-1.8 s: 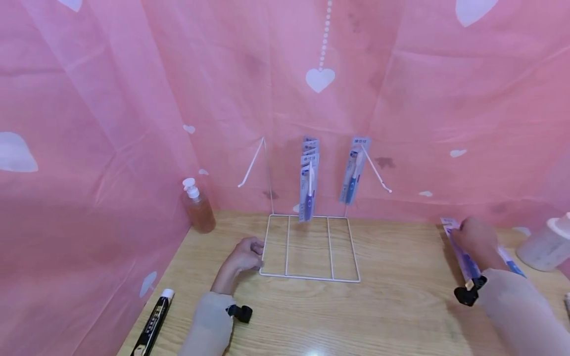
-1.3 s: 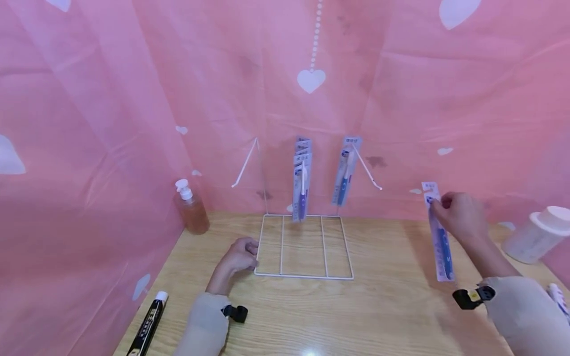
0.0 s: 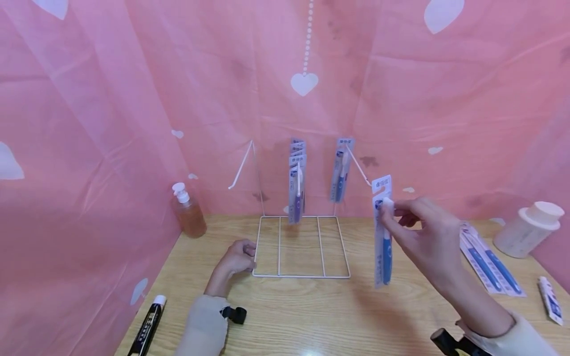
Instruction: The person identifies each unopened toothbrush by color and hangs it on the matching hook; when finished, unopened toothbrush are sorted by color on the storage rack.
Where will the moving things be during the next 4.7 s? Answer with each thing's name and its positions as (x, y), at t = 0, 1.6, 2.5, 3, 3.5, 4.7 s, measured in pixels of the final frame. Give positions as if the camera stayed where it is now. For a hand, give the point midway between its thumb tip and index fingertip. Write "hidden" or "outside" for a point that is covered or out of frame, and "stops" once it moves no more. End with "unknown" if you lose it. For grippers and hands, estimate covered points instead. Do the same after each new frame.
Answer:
blue toothbrush in blister pack: (383, 231) (343, 178) stops
blue toothbrush in blister pack: (481, 261) (481, 261) (481, 261) (466, 247) (459, 242) (477, 217)
right hand: (395, 210) (359, 165) (451, 204) (471, 232) (471, 238) (494, 202)

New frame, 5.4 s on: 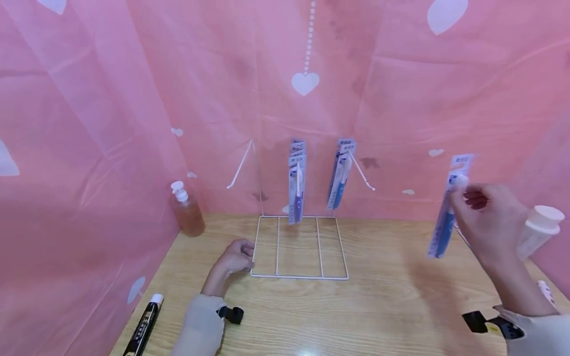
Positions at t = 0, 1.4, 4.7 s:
blue toothbrush in blister pack: (449, 208) (367, 223) (346, 185)
blue toothbrush in blister pack: (492, 265) (492, 265) (480, 243)
right hand: (469, 188) (379, 206) (483, 218)

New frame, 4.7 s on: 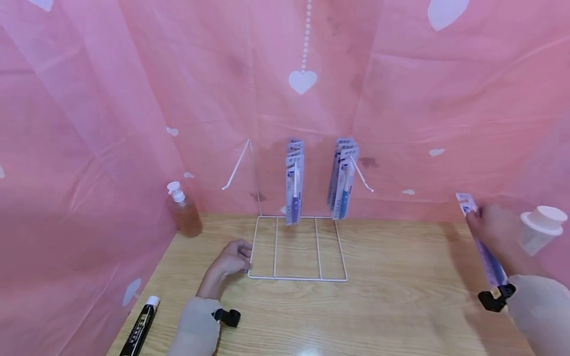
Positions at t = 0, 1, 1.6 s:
blue toothbrush in blister pack: (481, 243) (415, 224) (375, 231)
right hand: (485, 219) (432, 203) (390, 214)

